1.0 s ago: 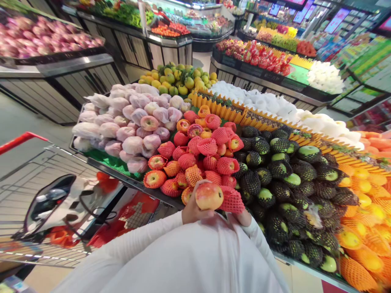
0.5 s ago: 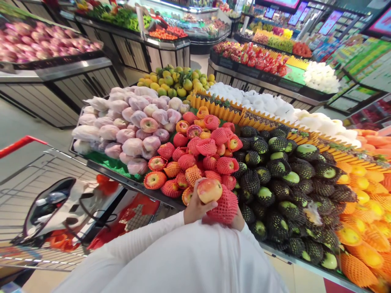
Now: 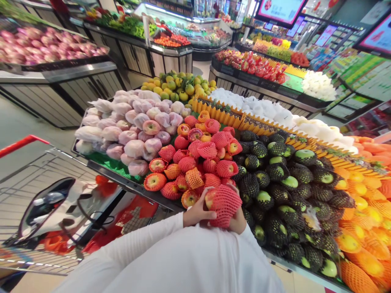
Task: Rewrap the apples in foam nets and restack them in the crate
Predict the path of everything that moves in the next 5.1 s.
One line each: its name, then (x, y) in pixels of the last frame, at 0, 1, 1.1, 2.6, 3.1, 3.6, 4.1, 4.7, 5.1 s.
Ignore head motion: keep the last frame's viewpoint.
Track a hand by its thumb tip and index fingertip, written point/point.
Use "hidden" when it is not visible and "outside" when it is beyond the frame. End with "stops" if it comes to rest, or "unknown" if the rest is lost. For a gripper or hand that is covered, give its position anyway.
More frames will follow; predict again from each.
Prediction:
red-yellow apple: (215, 200) (217, 204) (218, 206) (215, 200) (234, 200) (227, 199) (214, 191) (173, 137) (185, 140)
red foam net: (225, 205) (219, 204) (220, 206) (216, 200) (232, 201) (228, 202) (217, 191) (177, 138) (186, 141)
left hand: (216, 217)/(216, 189) (210, 199)/(219, 205) (213, 202)/(221, 207) (212, 194)/(218, 192) (221, 214)/(220, 210) (219, 212)/(216, 209) (215, 206)/(218, 179) (180, 142)/(168, 133) (188, 146)/(182, 138)
right hand: (213, 215)/(219, 193) (221, 218)/(220, 194) (221, 219)/(220, 194) (209, 216)/(225, 186) (246, 194)/(229, 189) (236, 194)/(222, 191) (230, 198)/(224, 182) (211, 188)/(218, 175) (211, 188)/(218, 176)

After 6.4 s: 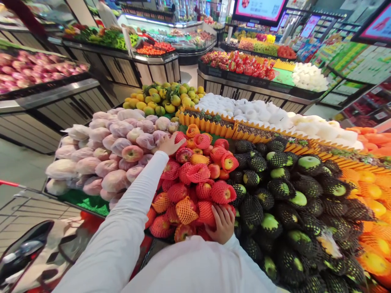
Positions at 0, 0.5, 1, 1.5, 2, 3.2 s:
apple in pinkish-red foam net: (199, 173) (201, 175) (200, 175) (201, 175) (202, 192) (199, 195)
left hand: (186, 140)/(178, 136) (196, 186)/(209, 172) (195, 173)/(197, 173) (197, 179)/(208, 169) (196, 196)/(200, 193) (200, 196)/(197, 187)
right hand: (206, 223)/(213, 207) (207, 223)/(212, 207) (208, 222)/(212, 208) (209, 224)/(213, 210) (212, 207)/(215, 197) (206, 210)/(207, 196)

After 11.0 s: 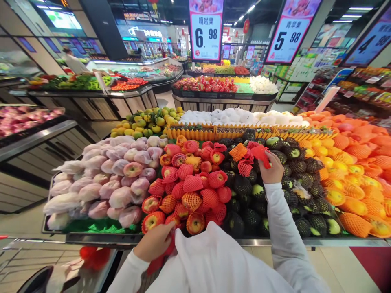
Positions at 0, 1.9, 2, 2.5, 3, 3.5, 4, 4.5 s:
red apple: hidden (210, 164) (207, 161) (207, 163) (200, 204) (206, 215) (204, 213) (198, 207)
red foam net: hidden hidden hidden hidden (214, 203) (215, 214) (214, 210) (198, 205)
left hand: (168, 237)/(174, 235) (202, 210)/(205, 204) (200, 211)/(203, 205) (200, 213)/(203, 206) (191, 209)/(204, 204) (208, 220)/(211, 213) (211, 226)/(207, 203) (180, 203)/(192, 199)
right hand: (260, 159)/(264, 152) (207, 167)/(208, 164) (200, 166)/(204, 163) (202, 166)/(206, 163) (200, 214)/(203, 192) (201, 225)/(196, 213) (200, 221)/(193, 210) (218, 201)/(215, 198)

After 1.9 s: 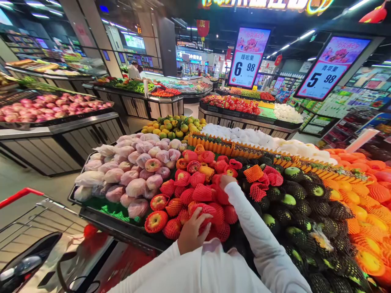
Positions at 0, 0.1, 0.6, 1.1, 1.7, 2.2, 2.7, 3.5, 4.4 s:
red apple: (222, 178) (220, 175) (219, 177) (197, 214) (204, 221) (202, 216) (198, 207) (198, 210) (212, 209)
red foam net: hidden hidden hidden (223, 219) (221, 231) (219, 227) (205, 216) (205, 226) (224, 215)
left hand: (208, 223)/(211, 217) (206, 223)/(209, 217) (205, 225)/(209, 219) (199, 218)/(210, 217) (213, 235)/(216, 229) (214, 242)/(214, 217) (188, 209)/(200, 208) unknown
right hand: (219, 180)/(221, 177) (213, 177)/(217, 175) (214, 177)/(218, 176) (207, 226)/(213, 204) (203, 239)/(202, 224) (203, 233)/(199, 220) (226, 218)/(224, 214) (218, 219)/(219, 220) (222, 225)/(224, 205)

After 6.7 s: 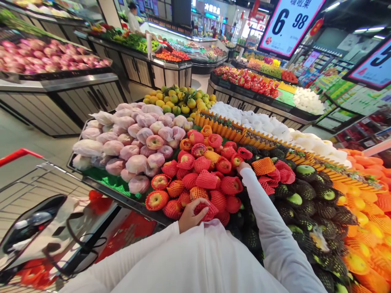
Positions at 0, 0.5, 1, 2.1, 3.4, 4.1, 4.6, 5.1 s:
red foam net: (206, 210) (207, 210) (206, 210) (211, 208) (215, 213) (220, 217) (219, 221) (226, 212)
red-yellow apple: hidden hidden hidden (231, 208) (221, 215) (219, 217) (219, 221) (226, 212)
left hand: (207, 208)/(208, 206) (208, 207)/(209, 206) (207, 208)/(208, 206) (203, 213)/(212, 192) (214, 225)/(217, 194) (215, 228)/(216, 198) (217, 234)/(217, 203) (212, 219)/(215, 199)

